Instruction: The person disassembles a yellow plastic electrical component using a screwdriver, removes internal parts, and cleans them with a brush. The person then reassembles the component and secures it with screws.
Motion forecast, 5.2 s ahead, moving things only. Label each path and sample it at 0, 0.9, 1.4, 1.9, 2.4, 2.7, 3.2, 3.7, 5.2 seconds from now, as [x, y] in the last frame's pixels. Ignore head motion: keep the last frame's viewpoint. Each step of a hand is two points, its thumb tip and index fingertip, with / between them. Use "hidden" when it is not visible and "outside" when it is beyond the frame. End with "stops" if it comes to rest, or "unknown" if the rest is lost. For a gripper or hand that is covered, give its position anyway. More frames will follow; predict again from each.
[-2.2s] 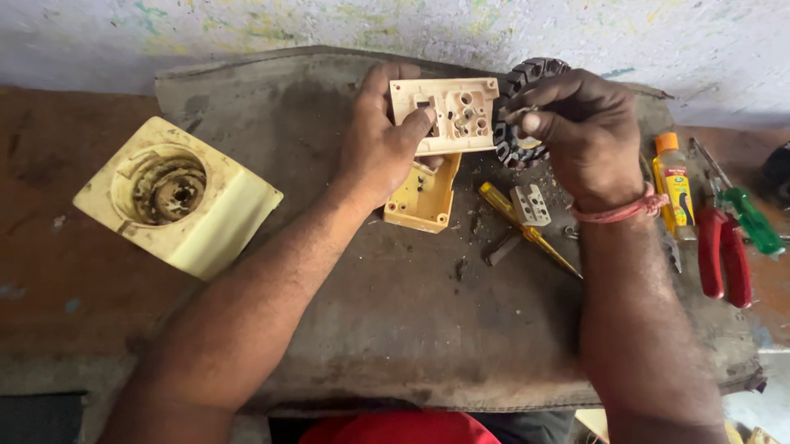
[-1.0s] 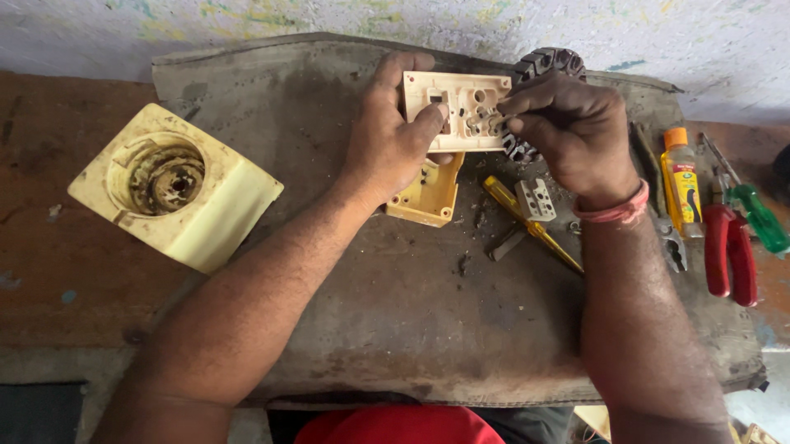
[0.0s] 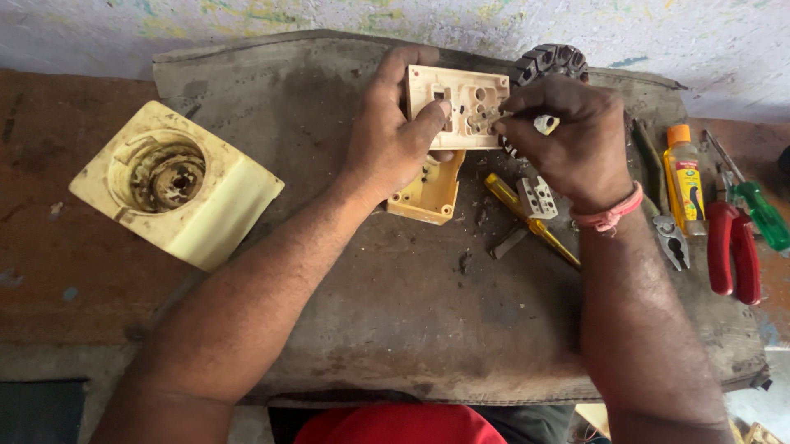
cream plastic socket faceplate: [458, 109] [451, 102] [393, 57] [395, 59] [395, 58] [397, 58] [399, 61] [414, 71] [463, 114]
grey socket terminal block: [537, 197] [537, 197] [537, 197] [537, 197] [537, 197] [536, 196] [534, 194] [532, 192] [573, 91]
small cream switch rocker: hidden [420, 150] [420, 150] [420, 150] [474, 120] [445, 146] [431, 172] [415, 182] [415, 182]
small metal terminal pin: [496, 120] [502, 107] [449, 50] [451, 53] [452, 52] [454, 52] [456, 55] [471, 67] [515, 99]
left hand: [443, 109]/[438, 59] [435, 95]/[426, 55] [375, 48]/[364, 19] [377, 51]/[365, 20] [375, 50]/[366, 16] [376, 51]/[369, 18] [383, 49]/[375, 22] [396, 61]/[382, 27] [454, 116]/[428, 92]
right hand: [498, 118]/[510, 112] [491, 120]/[505, 93] [430, 165]/[435, 155] [398, 184]/[428, 174] [478, 130]/[496, 130] [452, 146]/[445, 140] [450, 162]/[454, 120] [522, 195]/[553, 151] [566, 111]/[608, 68]

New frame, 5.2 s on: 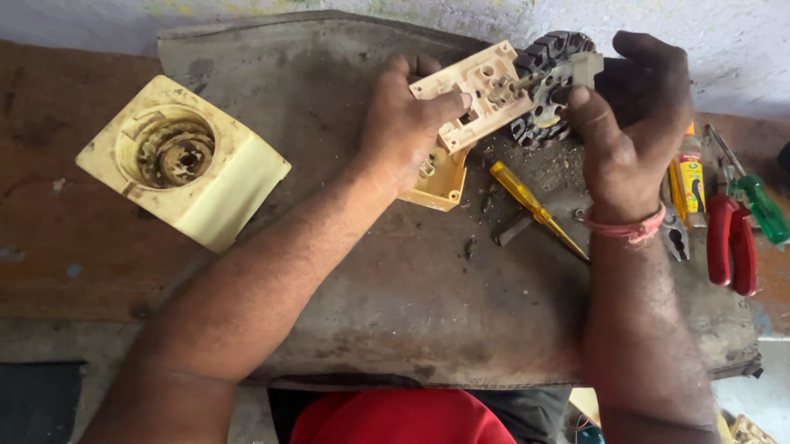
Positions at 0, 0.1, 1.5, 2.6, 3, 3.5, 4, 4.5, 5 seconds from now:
cream plastic socket faceplate: [472, 97] [474, 99] [489, 107] [496, 109] [496, 108] [497, 109] [495, 111] [495, 114] [482, 113]
grey socket terminal block: [585, 74] [584, 71] [570, 77] [570, 82] [566, 84] [634, 67] [576, 75] [557, 70] [566, 75]
small metal terminal pin: [525, 83] [526, 85] hidden hidden hidden [557, 98] [548, 102] [540, 102] [532, 101]
left hand: [462, 99]/[436, 75] [464, 102]/[439, 79] [483, 122]/[476, 84] [486, 124]/[479, 85] [486, 124]/[480, 84] [485, 125]/[481, 84] [487, 122]/[478, 85] [489, 125]/[472, 78] [476, 127]/[468, 90]
right hand: [576, 95]/[620, 52] [576, 93]/[626, 51] [559, 101]/[604, 54] [553, 102]/[623, 59] [539, 102]/[618, 59] [655, 70]/[676, 52] [604, 77]/[604, 75] [568, 86]/[598, 76] [593, 79]/[594, 75]

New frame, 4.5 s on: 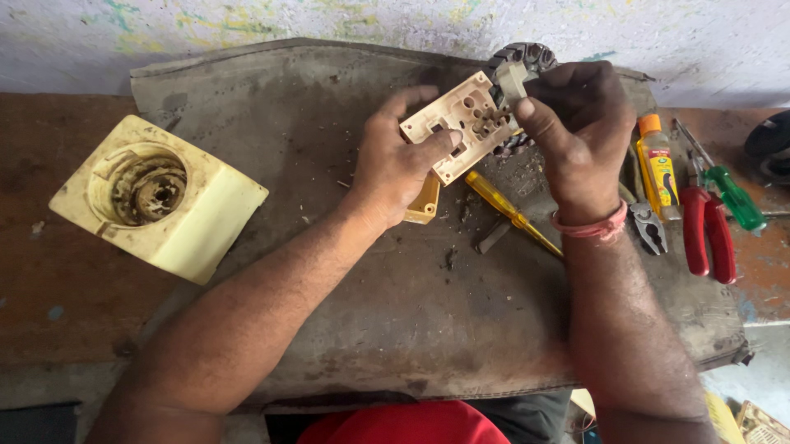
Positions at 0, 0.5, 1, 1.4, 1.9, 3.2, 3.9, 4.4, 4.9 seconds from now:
cream plastic socket faceplate: [459, 128] [445, 130] [420, 162] [420, 164] [423, 166] [425, 183] [427, 176] stops
grey socket terminal block: [512, 84] [520, 88] [523, 92] [503, 103] [501, 107] [470, 232] [478, 230] stops
small metal terminal pin: [502, 113] [494, 113] [464, 154] [461, 158] [459, 158] [433, 152] [458, 125] [450, 133] hidden
left hand: [456, 139]/[438, 95] [443, 142]/[432, 107] [415, 166]/[411, 130] [415, 173]/[412, 130] [411, 178]/[391, 135] [422, 158]/[418, 148] [437, 136]/[430, 131] [442, 134]/[430, 128] [455, 144]/[457, 129]
right hand: [524, 98]/[553, 86] [546, 90]/[548, 86] [552, 93]/[551, 77] [526, 104]/[535, 84] [522, 110]/[531, 88] [479, 237]/[466, 210] [479, 246]/[459, 207] [481, 221]/[474, 184] [482, 226]/[477, 181]

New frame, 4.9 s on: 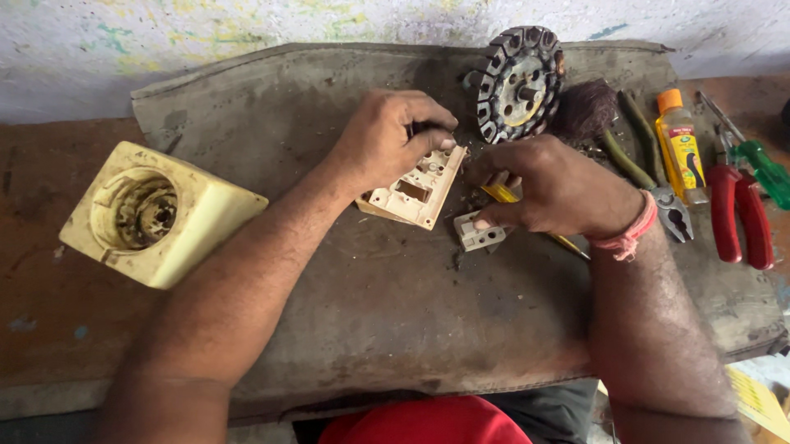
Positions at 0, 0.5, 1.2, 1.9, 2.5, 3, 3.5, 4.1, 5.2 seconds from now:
grey socket terminal block: [479, 231] [475, 226] [473, 226] [486, 159] [450, 132] [441, 140] stops
left hand: [450, 140]/[451, 126] [448, 144]/[450, 129] [442, 148]/[452, 126] [442, 154]/[450, 69] [439, 155]/[445, 55] [444, 172]/[443, 53] [451, 161]/[441, 56] [448, 161]/[439, 58] [405, 128]/[418, 82]
right hand: [480, 224]/[473, 179] [487, 232]/[469, 184] [480, 248]/[459, 188] [504, 196]/[485, 160] [449, 146]/[474, 89] [431, 166]/[472, 101] [434, 171]/[468, 107] [437, 174]/[467, 110] [442, 175]/[455, 130]

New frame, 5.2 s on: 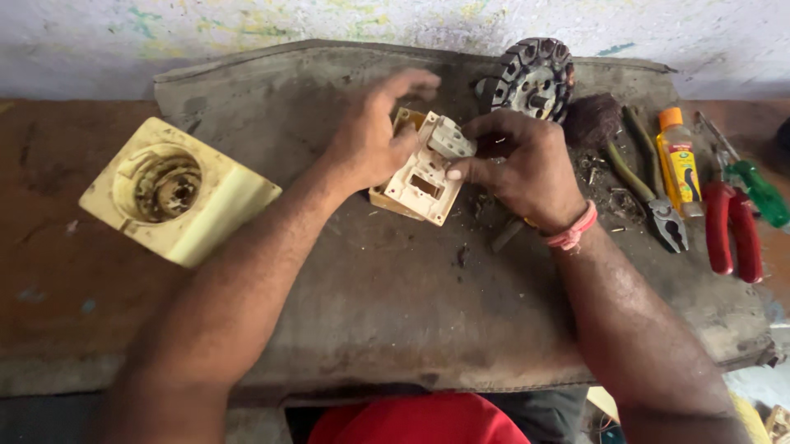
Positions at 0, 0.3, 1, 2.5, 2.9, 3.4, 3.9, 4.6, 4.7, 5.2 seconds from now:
grey socket terminal block: [451, 141] [449, 140] [448, 141] [444, 148] [445, 151] [447, 157] [441, 153] stops
left hand: [419, 128]/[434, 85] [441, 176]/[428, 166] [451, 183]/[440, 154] [436, 180]/[441, 157] [437, 180]/[435, 156] [424, 151]/[416, 131] [420, 158]/[418, 130] [415, 167]/[420, 126] [416, 166]/[422, 126] [402, 148]/[413, 109]

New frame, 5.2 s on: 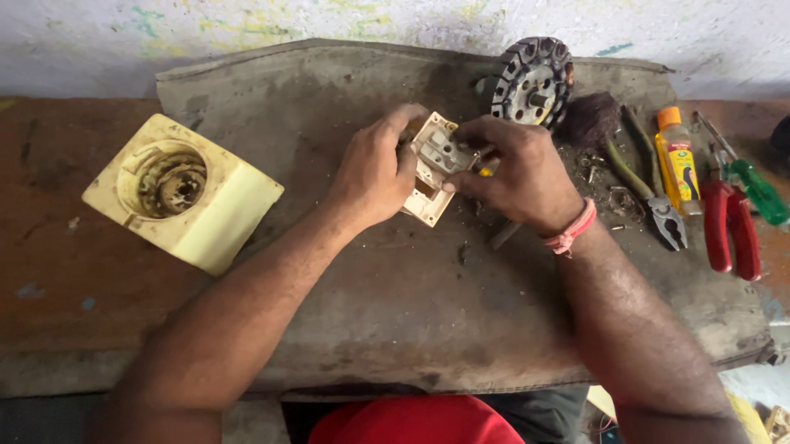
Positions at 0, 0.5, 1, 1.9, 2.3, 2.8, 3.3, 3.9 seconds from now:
cream plastic socket faceplate: [431, 170] [439, 139] [456, 136] [457, 127] [459, 128] [458, 133] [383, 78] [382, 82]
grey socket terminal block: [446, 152] [462, 129] [477, 122] [472, 123] [471, 122] [468, 128] [388, 50] [390, 58]
small yellow plastic back box: [421, 206] [421, 206] [421, 206] [421, 206] [421, 206] [421, 206] [419, 169] [422, 161]
left hand: [407, 145]/[420, 107] [422, 137]/[435, 105] [415, 100]/[479, 114] [447, 126]/[483, 122] [473, 150]/[486, 131] [470, 149]/[479, 136] [390, 68]/[403, 65] [395, 75]/[403, 69]
right hand: [451, 181]/[460, 134] [457, 164]/[478, 107] [471, 155]/[494, 93] [465, 156]/[501, 97] [473, 141]/[501, 98] [470, 149]/[493, 105] [433, 207]/[442, 172] [414, 206]/[411, 191]

